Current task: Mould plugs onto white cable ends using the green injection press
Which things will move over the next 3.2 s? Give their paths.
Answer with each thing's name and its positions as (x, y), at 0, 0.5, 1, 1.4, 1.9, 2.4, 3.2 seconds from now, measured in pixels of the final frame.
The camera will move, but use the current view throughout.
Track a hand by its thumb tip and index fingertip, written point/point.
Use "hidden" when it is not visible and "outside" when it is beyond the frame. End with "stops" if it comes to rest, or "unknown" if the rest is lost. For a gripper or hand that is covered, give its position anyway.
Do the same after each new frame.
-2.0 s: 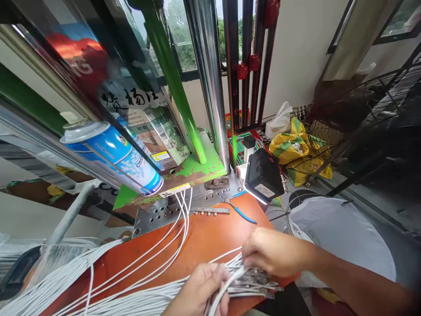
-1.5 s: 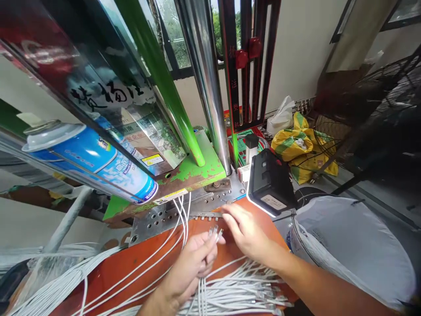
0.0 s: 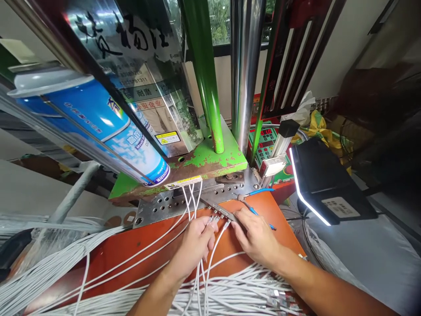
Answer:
metal jig bar: (220, 210) (220, 209) (218, 212) (219, 213) (218, 217) (214, 217) (213, 220)
left hand: (218, 219)/(215, 231) (218, 218)/(213, 234) (218, 217)/(211, 234) (202, 215)/(201, 228) (201, 219)/(204, 230) (204, 229)/(207, 241) (217, 241)/(218, 254)
right hand: (234, 221)/(236, 228) (236, 221)/(237, 228) (234, 225)/(235, 231) (235, 222)/(234, 226) (233, 229)/(232, 234) (233, 229)/(232, 235) (230, 230)/(229, 234)

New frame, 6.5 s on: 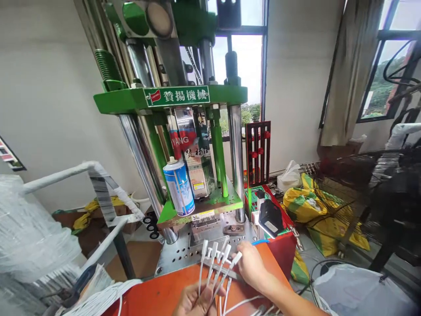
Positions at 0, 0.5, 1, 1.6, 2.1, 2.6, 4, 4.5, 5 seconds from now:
metal jig bar: (222, 271) (222, 271) (222, 271) (214, 235) hidden hidden hidden hidden hidden
bunch of four white cables: (222, 300) (222, 300) (217, 300) (219, 271) (210, 267) (213, 273) (204, 274) stops
right hand: (237, 251)/(239, 258) (250, 250)/(252, 258) unknown

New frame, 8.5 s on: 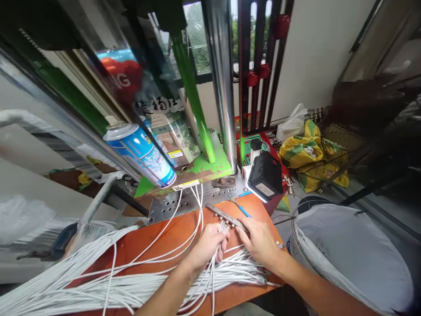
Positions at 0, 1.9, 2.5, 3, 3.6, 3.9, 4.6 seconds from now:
metal jig bar: hidden (224, 215) (225, 219) (224, 215) (222, 219) (222, 221) (219, 224)
bunch of four white cables: (214, 255) (210, 247) (211, 250) (212, 246) (210, 250) (210, 252) (214, 249)
left hand: (232, 228)/(229, 237) (216, 213)/(215, 224) (221, 218)/(217, 229) (212, 218)/(209, 227) (215, 220)/(210, 228) (212, 218)/(210, 229) (222, 239)/(224, 248)

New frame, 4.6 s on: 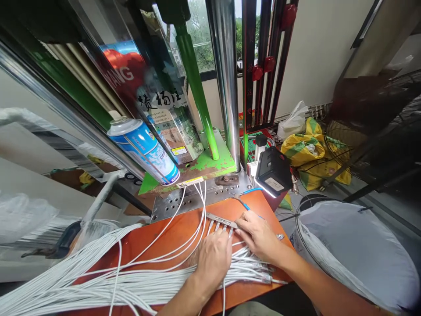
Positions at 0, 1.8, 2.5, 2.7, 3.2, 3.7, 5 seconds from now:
bunch of four white cables: (196, 221) (191, 200) (200, 236) (203, 234) hidden hidden hidden
bunch of four white cables: (218, 246) (216, 253) (216, 253) (216, 253) (216, 253) (217, 248) (200, 212)
left hand: (227, 236)/(228, 245) (196, 193)/(189, 183) (194, 254)/(197, 265) (198, 252)/(199, 263) unknown
right hand: (238, 229)/(240, 233) (205, 163)/(206, 164) (228, 205)/(231, 213) (229, 194)/(224, 213) unknown

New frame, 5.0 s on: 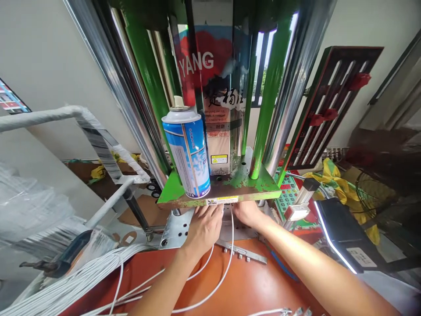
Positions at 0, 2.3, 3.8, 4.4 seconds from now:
bunch of four white cables: (222, 250) (211, 254) stops
bunch of four white cables: hidden hidden outside (241, 309)
left hand: (220, 214)/(225, 204) outside outside (262, 269)/(252, 280)
right hand: (228, 202)/(224, 198) outside outside (258, 263)/(256, 268)

